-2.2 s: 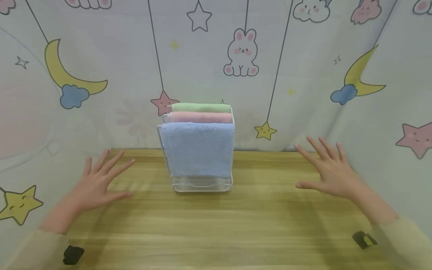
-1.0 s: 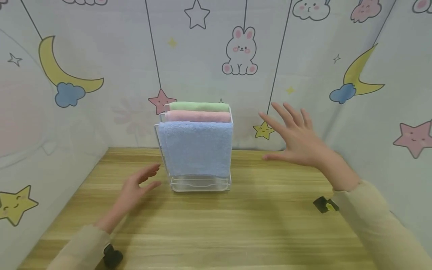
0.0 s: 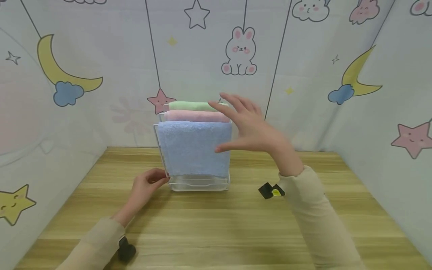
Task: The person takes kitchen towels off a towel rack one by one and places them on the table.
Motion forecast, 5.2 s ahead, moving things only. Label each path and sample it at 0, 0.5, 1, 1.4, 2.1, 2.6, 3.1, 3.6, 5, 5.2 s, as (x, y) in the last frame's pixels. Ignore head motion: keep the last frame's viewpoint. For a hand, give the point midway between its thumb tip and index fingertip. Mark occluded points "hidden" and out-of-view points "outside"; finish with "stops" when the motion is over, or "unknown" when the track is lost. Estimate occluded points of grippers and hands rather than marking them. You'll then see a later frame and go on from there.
light blue towel: (196, 148) (196, 148) (196, 148) (197, 148) (195, 146) (198, 143) (198, 118) (214, 76) (289, 145) (284, 158)
right hand: (209, 128) (192, 127) (191, 129) (192, 128) (191, 125) (192, 119) (196, 87) (224, 40) (290, 117) (284, 132)

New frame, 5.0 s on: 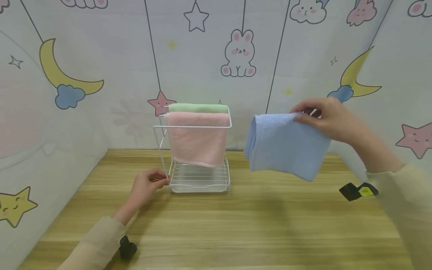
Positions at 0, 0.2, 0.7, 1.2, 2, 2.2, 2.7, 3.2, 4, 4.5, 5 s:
light blue towel: (287, 146) (282, 159) (274, 176) (268, 177) (263, 166) (261, 166) (259, 168) (259, 169) (259, 169) (254, 172) (254, 172)
right hand: (287, 118) (282, 134) (271, 153) (267, 155) (260, 143) (259, 144) (256, 148) (255, 153) (255, 154) (256, 151) (256, 135)

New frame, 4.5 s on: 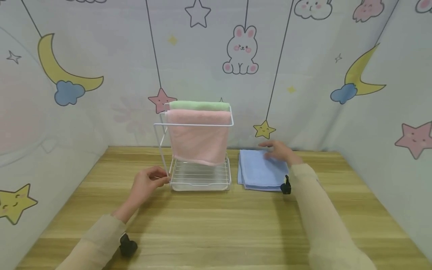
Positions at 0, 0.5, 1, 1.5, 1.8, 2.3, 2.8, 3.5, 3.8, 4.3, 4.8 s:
right hand: (257, 150) (257, 134) (252, 113) (240, 99) (228, 95) (206, 96) (193, 105) (194, 113) stops

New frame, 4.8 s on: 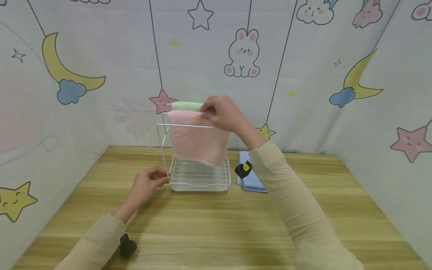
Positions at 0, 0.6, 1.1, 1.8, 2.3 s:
pink towel: (200, 137) (199, 137) (198, 136) (198, 119) (204, 83)
right hand: (199, 114) (199, 112) (197, 112) (195, 91) (206, 46)

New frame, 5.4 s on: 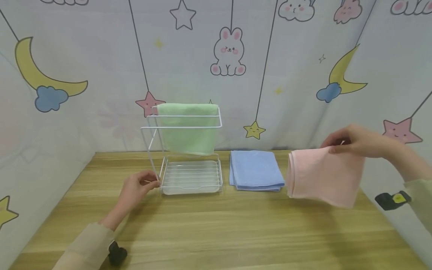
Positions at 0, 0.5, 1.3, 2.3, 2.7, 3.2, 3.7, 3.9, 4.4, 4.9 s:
pink towel: (325, 176) (323, 174) (310, 169) (298, 168) (298, 169) (298, 169) stops
right hand: (319, 151) (318, 152) (299, 145) (293, 147) (292, 149) (291, 151) (291, 146) (291, 140) (285, 125) (266, 108)

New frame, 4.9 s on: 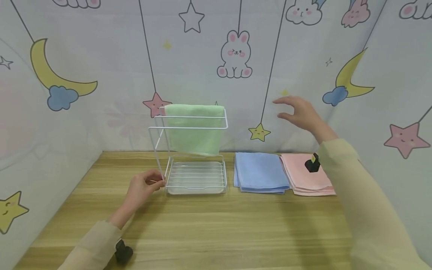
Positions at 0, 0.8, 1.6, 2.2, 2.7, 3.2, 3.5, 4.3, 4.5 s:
right hand: (272, 110) (226, 94) (191, 102) (191, 109) (193, 108) (195, 107) stops

